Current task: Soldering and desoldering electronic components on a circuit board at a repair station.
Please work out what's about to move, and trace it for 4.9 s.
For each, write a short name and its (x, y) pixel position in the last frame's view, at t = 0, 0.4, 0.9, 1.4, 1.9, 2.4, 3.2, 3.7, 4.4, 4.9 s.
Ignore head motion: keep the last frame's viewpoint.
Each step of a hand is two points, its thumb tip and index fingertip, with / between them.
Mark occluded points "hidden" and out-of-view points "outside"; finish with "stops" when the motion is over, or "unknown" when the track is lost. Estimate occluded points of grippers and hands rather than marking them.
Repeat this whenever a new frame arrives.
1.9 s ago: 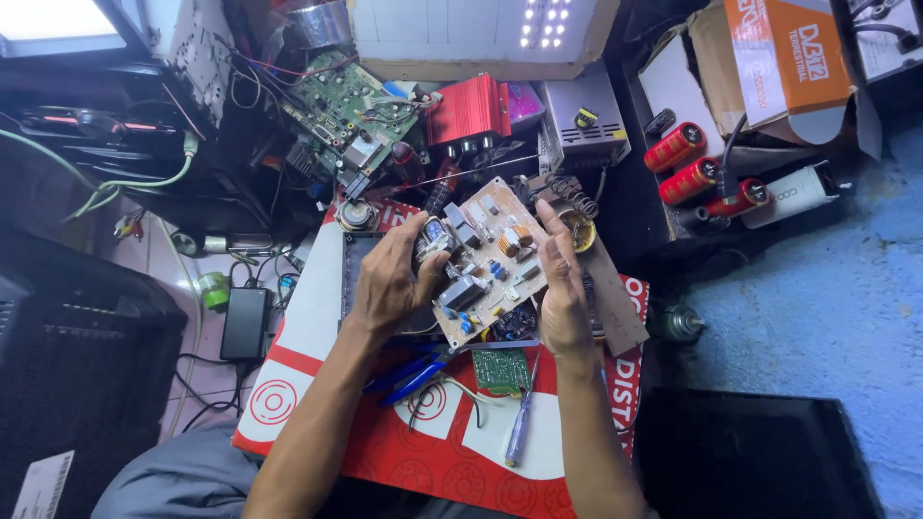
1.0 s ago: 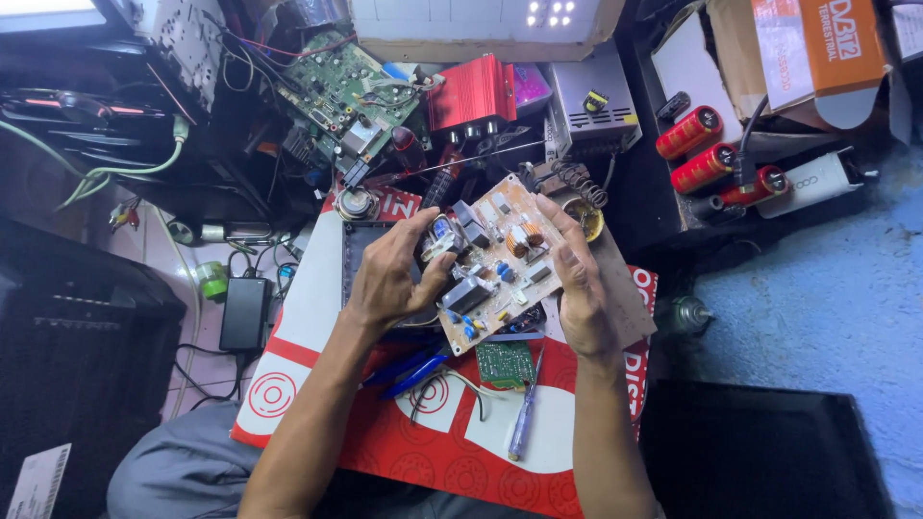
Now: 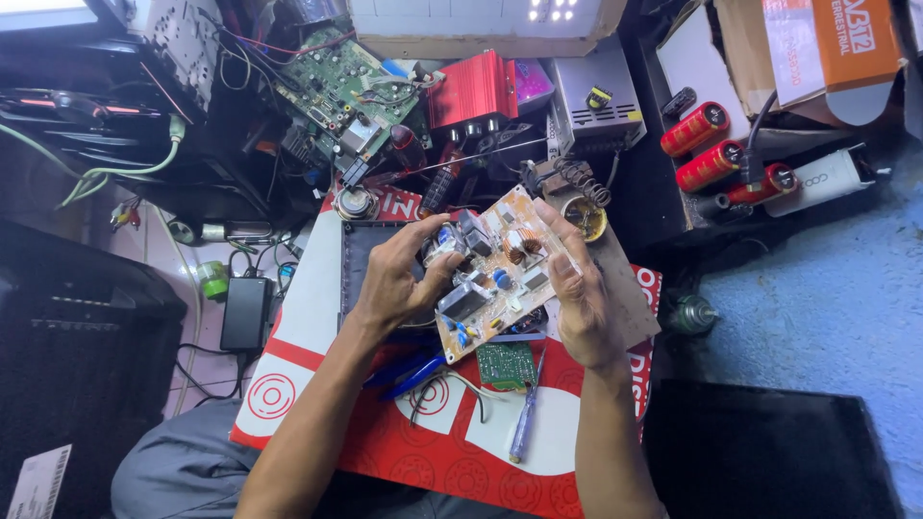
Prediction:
beige circuit board with green underside: (496, 271) (497, 269) (493, 277) (491, 279) (482, 276) (485, 280) (472, 245) (472, 254) stops
clear purple tester screwdriver: (526, 411) (526, 411) (526, 411) (526, 411) (526, 411) (526, 411) (526, 411) (526, 411) (528, 423) (561, 398)
left hand: (455, 258)/(449, 217) (454, 256)/(444, 213) (452, 252)/(453, 227) (451, 249)/(450, 223) (425, 229)/(440, 227) (449, 248)/(443, 226) (437, 234)/(410, 200) (441, 242)/(417, 207) stops
right hand: (556, 259)/(531, 201) (551, 254)/(529, 205) (527, 290)/(533, 207) (492, 333)/(524, 214) (495, 304)/(521, 227) (491, 315)/(516, 230) (505, 292)/(555, 205) (531, 403)/(534, 372) (537, 434)/(521, 418) (553, 405)/(564, 385)

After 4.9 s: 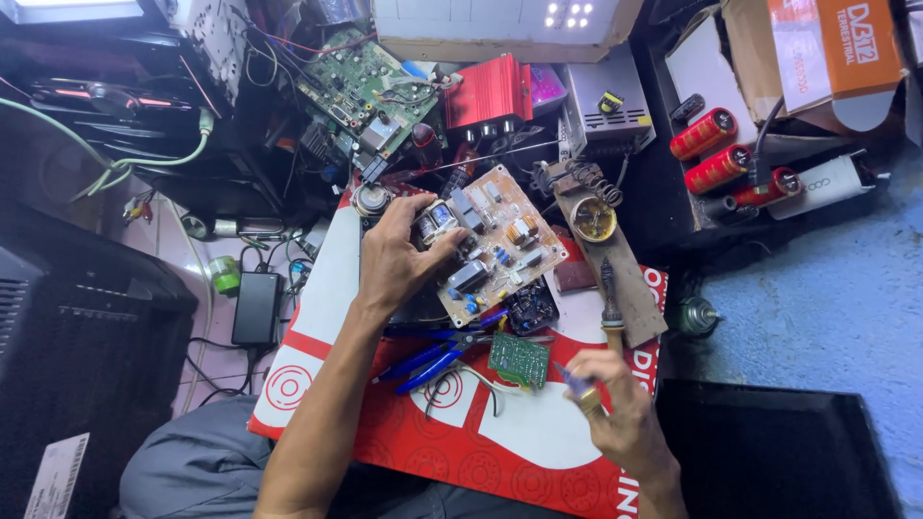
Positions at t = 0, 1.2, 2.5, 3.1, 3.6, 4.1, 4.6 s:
beige circuit board with green underside: (490, 245) (468, 235) (463, 237) (463, 235) (462, 235) (460, 236) (452, 226)
clear purple tester screwdriver: (577, 385) (526, 300) (510, 307) (511, 312) (502, 309) (500, 305) (538, 312)
left hand: (461, 234)/(435, 200) (448, 226)/(418, 189) (445, 225)/(415, 187) (445, 224)/(415, 188) (444, 224)/(414, 187) (446, 224)/(417, 188) (437, 218)/(405, 187)
right hand: (567, 393)/(578, 374) (513, 302)/(530, 305) (489, 303)/(501, 306) (488, 310)/(500, 311) (478, 306)/(488, 309) (477, 302)/(483, 306) (527, 308)/(530, 306)

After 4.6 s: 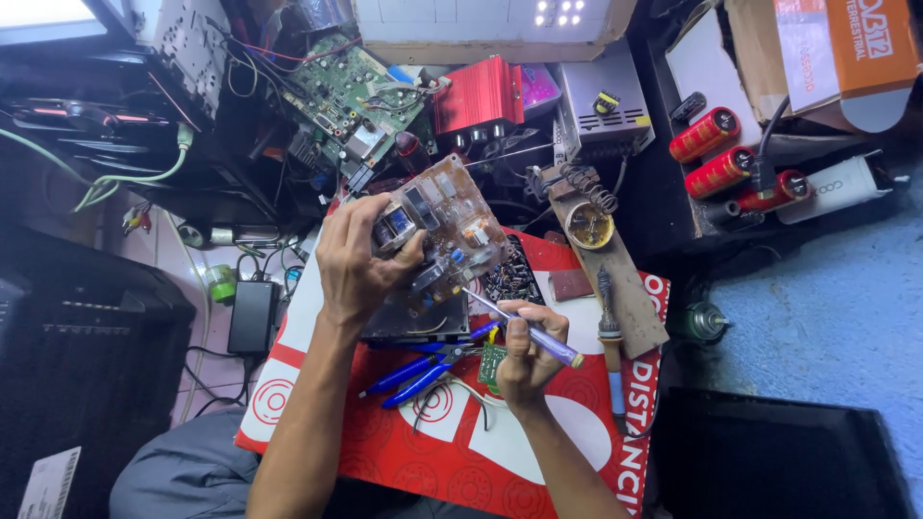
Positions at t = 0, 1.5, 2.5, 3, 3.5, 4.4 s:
beige circuit board with green underside: (438, 236) (422, 215) (445, 239) (442, 234) (438, 232) (442, 241)
clear purple tester screwdriver: (525, 327) (512, 330) (513, 329) (500, 317) (498, 325) (473, 338)
left hand: (423, 229)/(389, 198) (400, 225)/(380, 205) (419, 224)/(389, 190) (423, 229)/(398, 194) (421, 226)/(395, 193) (412, 219)/(386, 194)
right hand: (517, 320)/(521, 318) (504, 327)/(503, 320) (502, 326)/(503, 319) (488, 313)/(489, 308) (480, 316)/(484, 313) (454, 323)/(451, 314)

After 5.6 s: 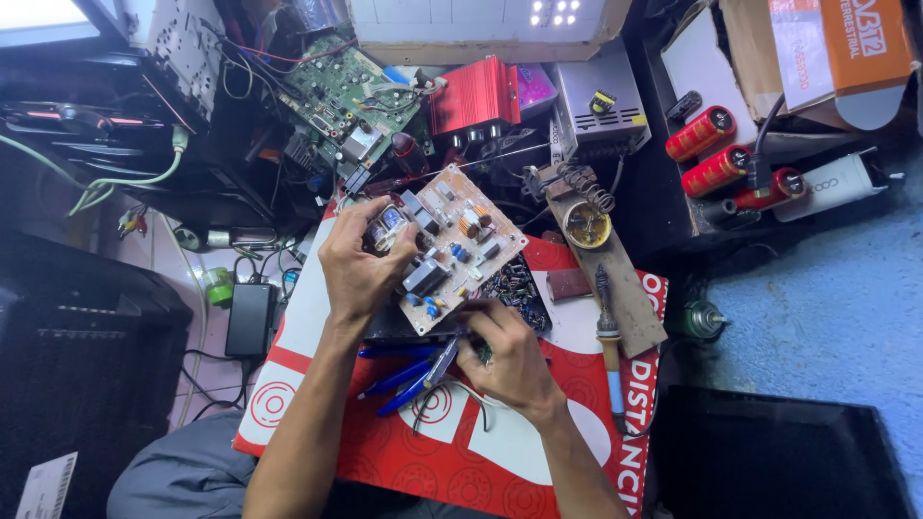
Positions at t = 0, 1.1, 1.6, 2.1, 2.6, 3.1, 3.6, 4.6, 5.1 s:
beige circuit board with green underside: (446, 248) (498, 276) (488, 302) (476, 300) (506, 313) (513, 320) (487, 312) (475, 315) (479, 323)
left hand: (415, 226)/(387, 198) (461, 264)/(447, 224) (468, 267)/(481, 245) (468, 268)/(486, 254) (481, 283)/(489, 249) (496, 305)/(498, 259) (458, 290)/(494, 255) (471, 273)/(491, 265) (479, 282)/(499, 274)
right hand: (461, 341)/(453, 326) (595, 310)/(564, 278) (522, 325)/(541, 274) (514, 314)/(535, 264) (493, 377)/(534, 271) (481, 398)/(535, 266) (449, 388)/(515, 266) (442, 377)/(491, 277) (454, 341)/(490, 269)

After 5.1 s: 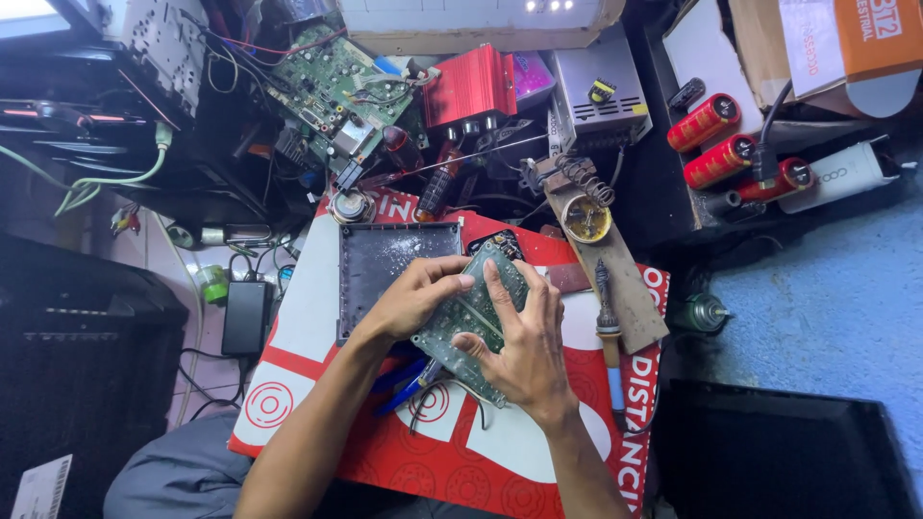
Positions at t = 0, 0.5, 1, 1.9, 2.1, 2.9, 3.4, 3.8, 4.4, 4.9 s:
blue-handled soldering iron: (609, 334) (609, 334) (609, 334) (609, 341) (612, 344) (591, 271) (535, 267) (541, 267) (547, 265) (576, 271)
left hand: (475, 278)/(495, 270) (467, 270)/(488, 260) (457, 269)/(477, 256) (465, 269)/(483, 258) (466, 268)/(481, 257) (461, 259)/(474, 248) (465, 258)/(480, 257) (424, 251)/(499, 257) (465, 309)/(504, 245) (441, 262)/(481, 235)
right hand: (450, 339)/(487, 264) (468, 321)/(487, 289) (598, 312)/(569, 307) (620, 366)/(597, 349) (629, 371)/(599, 354) (632, 307)/(613, 276) (481, 345)/(525, 308) (475, 338)/(525, 306) (482, 340)/(532, 306) (605, 321)/(590, 281)

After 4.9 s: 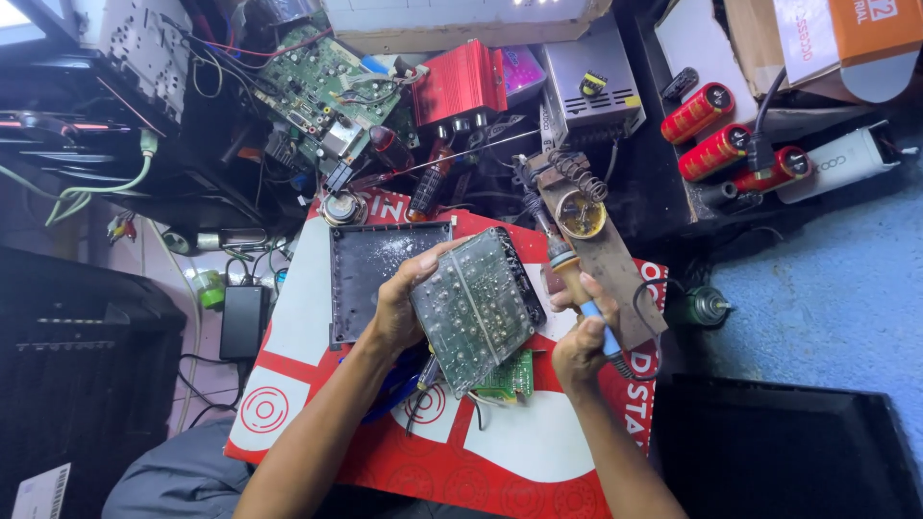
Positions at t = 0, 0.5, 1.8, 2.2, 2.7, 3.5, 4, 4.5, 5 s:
blue-handled soldering iron: (567, 268) (572, 269) (565, 308) (564, 315) (558, 321) (534, 339) stops
left hand: (431, 262)/(472, 234) (425, 253)/(465, 229) (427, 260)/(466, 230) (426, 259)/(467, 229) (428, 260)/(467, 229) (438, 266)/(474, 242) (441, 273)/(474, 241) stops
right hand: (599, 317)/(584, 277) (591, 288)/(594, 272) (595, 320)/(578, 306) (579, 318)/(578, 315) (569, 324)/(570, 326) (530, 351)/(539, 349) stops

